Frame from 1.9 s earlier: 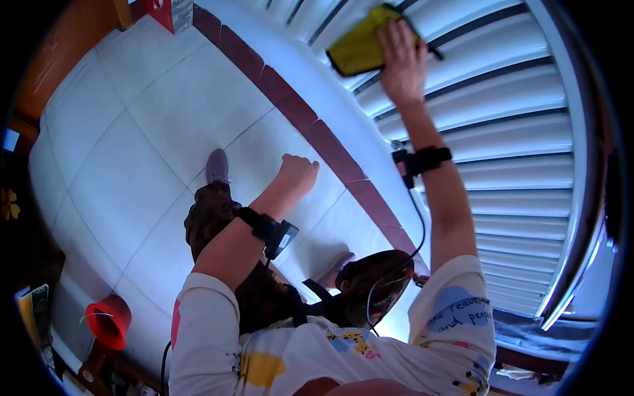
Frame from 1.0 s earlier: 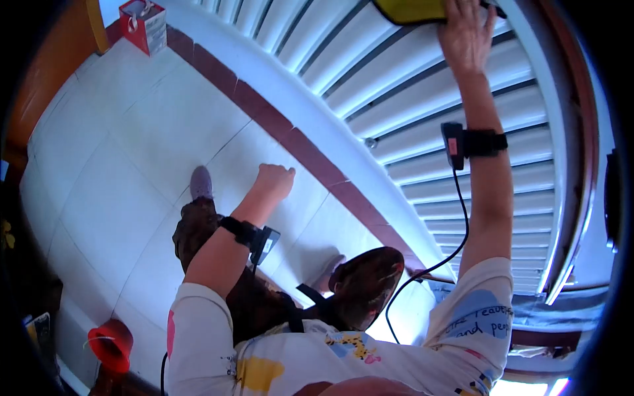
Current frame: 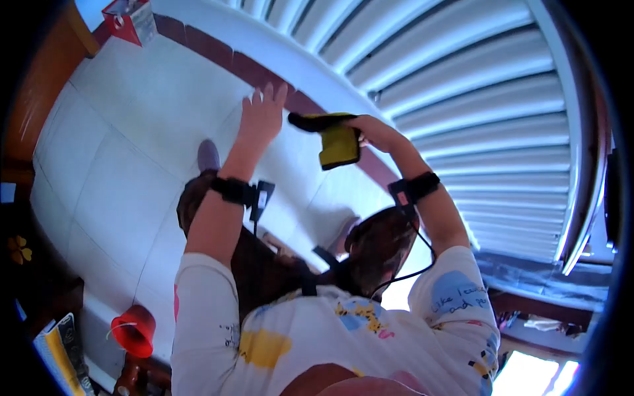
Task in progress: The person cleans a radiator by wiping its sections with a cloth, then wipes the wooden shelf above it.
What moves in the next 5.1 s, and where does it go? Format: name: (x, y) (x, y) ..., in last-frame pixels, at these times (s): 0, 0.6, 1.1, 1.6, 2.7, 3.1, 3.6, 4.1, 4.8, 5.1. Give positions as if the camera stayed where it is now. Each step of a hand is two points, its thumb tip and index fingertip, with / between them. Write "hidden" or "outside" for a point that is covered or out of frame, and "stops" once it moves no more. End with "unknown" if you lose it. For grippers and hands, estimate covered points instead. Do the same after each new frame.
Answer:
yellow cloth with black trim: (336, 140) (346, 185) (350, 177) (411, 164) (399, 120) (515, 69) (418, 79) (427, 107) (463, 95) (409, 124)
left hand: (270, 107)/(281, 83) (336, 155)/(333, 171) (353, 176)/(361, 145) (321, 158)/(332, 129) (218, 161)/(215, 139) (222, 160)/(221, 138) (226, 156)/(225, 138) (221, 161)/(222, 143) (224, 160)/(226, 142) (224, 163)/(226, 147)
right hand: (344, 121)/(338, 128) (365, 188)/(350, 176) (358, 200)/(377, 182) (419, 171)/(414, 165) (396, 143)/(395, 124) (515, 77)/(527, 60) (401, 93)/(401, 76) (427, 121)/(427, 111) (448, 108)/(450, 95) (404, 140)/(401, 126)

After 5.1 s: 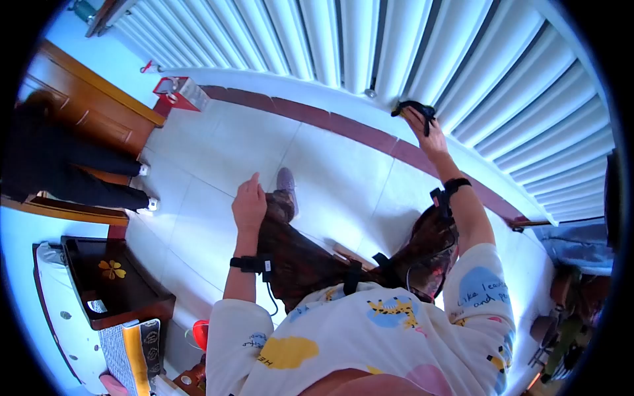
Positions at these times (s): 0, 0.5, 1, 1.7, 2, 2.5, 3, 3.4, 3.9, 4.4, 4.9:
yellow cloth with black trim: (414, 110) (520, 14) (452, 103) (493, 98) (513, 96) (465, 145) (590, 127) (563, 112) (480, 158) hidden (524, 165)
right hand: (417, 127)/(406, 114) (504, 22)/(499, 0) (452, 122)/(440, 105) (558, 75)/(560, 53) (498, 102)/(506, 90) (449, 157)/(463, 142) (584, 138)/(596, 135) (544, 110)/(557, 103) (469, 170)/(478, 156) unknown

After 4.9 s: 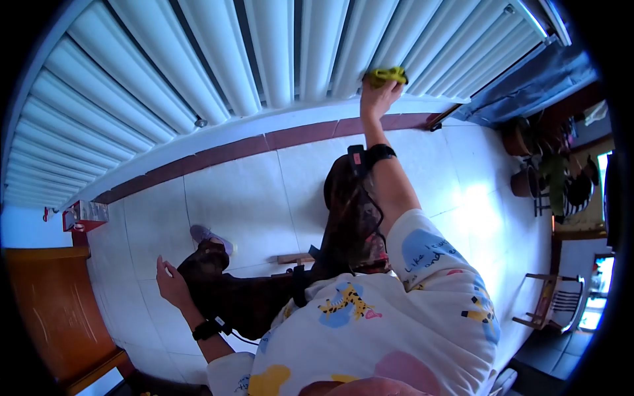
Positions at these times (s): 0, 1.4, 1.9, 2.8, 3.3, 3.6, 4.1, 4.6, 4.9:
yellow cloth with black trim: (385, 76) (408, 99) (365, 109) (391, 98) (294, 141) (236, 187) (236, 172) (74, 130) hidden
left hand: (167, 264)/(160, 257) (172, 266)/(165, 259) (170, 264)/(165, 258) (172, 263)/(166, 257) (175, 265)/(163, 257) (215, 238)/(204, 222) (233, 171)/(227, 164) (63, 141)/(70, 130) unknown
right hand: (369, 77)/(391, 77) (409, 99)/(407, 93) (377, 113)/(371, 113) (388, 103)/(401, 91) (314, 145)/(305, 138) (242, 197)/(243, 183) (243, 175)/(241, 169) (263, 146)/(246, 134) (256, 165)/(243, 158)

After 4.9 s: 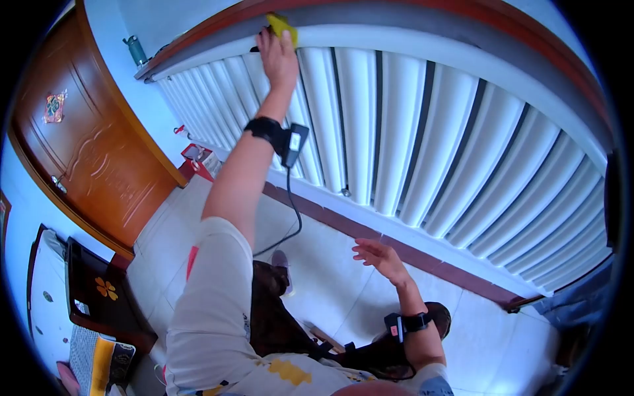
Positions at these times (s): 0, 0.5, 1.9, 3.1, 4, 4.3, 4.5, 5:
yellow cloth with black trim: (281, 30) (421, 61) (308, 167) (318, 55) (332, 191) (315, 171) (321, 135) (329, 191)
left hand: (287, 34)/(278, 24) (411, 87)/(421, 57) (321, 174)/(301, 165) (336, 68)/(308, 53) (343, 189)/(326, 189) (325, 168)/(309, 161) (330, 146)/(316, 131) (328, 199)/(327, 189)
right hand: (363, 253)/(359, 242) (355, 253)/(353, 247) (343, 275)/(342, 267) (346, 274)/(345, 265) (346, 282)/(344, 272) (356, 276)/(356, 268) (354, 278)/(354, 271) (350, 277)/(351, 272)

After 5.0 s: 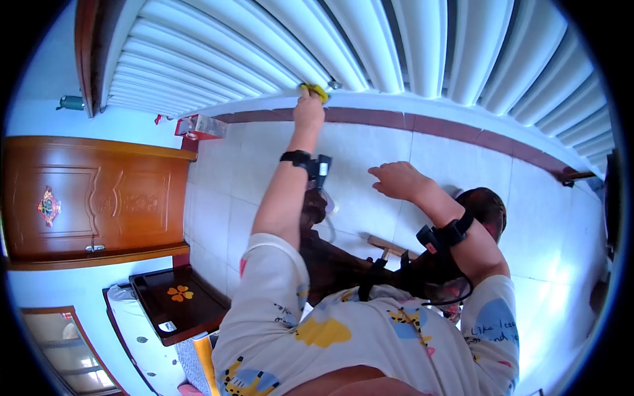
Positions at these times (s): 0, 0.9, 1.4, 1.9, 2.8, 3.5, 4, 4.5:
yellow cloth with black trim: (315, 92) (324, 36) (357, 98) (297, 68) (344, 91) outside (405, 75) (401, 85)
left hand: (318, 102)/(312, 91) (327, 51)/(329, 29) (350, 112)/(359, 92) (299, 73)/(290, 60) (351, 100)/(344, 95) outside (387, 89)/(400, 74) (391, 104)/(398, 88)
right hand: (377, 185)/(378, 177) (382, 189)/(383, 181) (383, 186)/(383, 178) (386, 183)/(387, 177) (391, 179)/(391, 177) (393, 183)/(395, 178) (391, 189)/(390, 178) (388, 186)/(388, 178)

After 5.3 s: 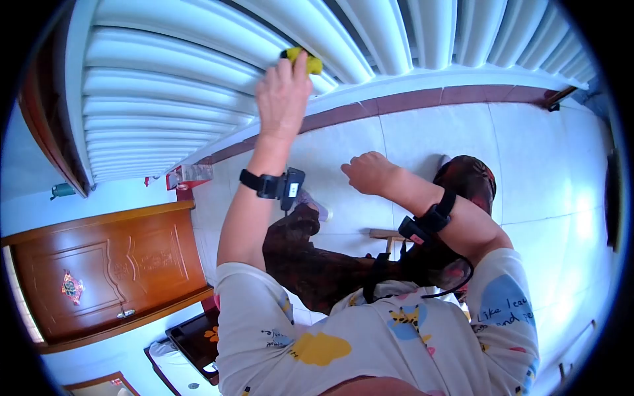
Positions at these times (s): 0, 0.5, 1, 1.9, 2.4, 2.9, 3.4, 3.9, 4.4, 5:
yellow cloth with black trim: (302, 61) (294, 58) (188, 6) (370, 102) (359, 69) (334, 121) (255, 187) (318, 194) (354, 204) (249, 117)
left hand: (304, 76)/(303, 57) (295, 72)/(292, 48) outside (360, 108)/(368, 98) (354, 81)/(358, 73) (329, 118)/(332, 113) (239, 192)/(251, 174) (309, 202)/(313, 198) (362, 221)/(357, 198) (241, 196)/(260, 181)
right hand: (356, 176)/(356, 176) (356, 172)/(355, 171) (347, 184)/(347, 176) (355, 190)/(356, 189) (353, 186)/(355, 186) (356, 189)/(357, 183) (328, 158)/(320, 128) (349, 198)/(354, 174) (358, 195)/(351, 194) (260, 140)/(262, 113)

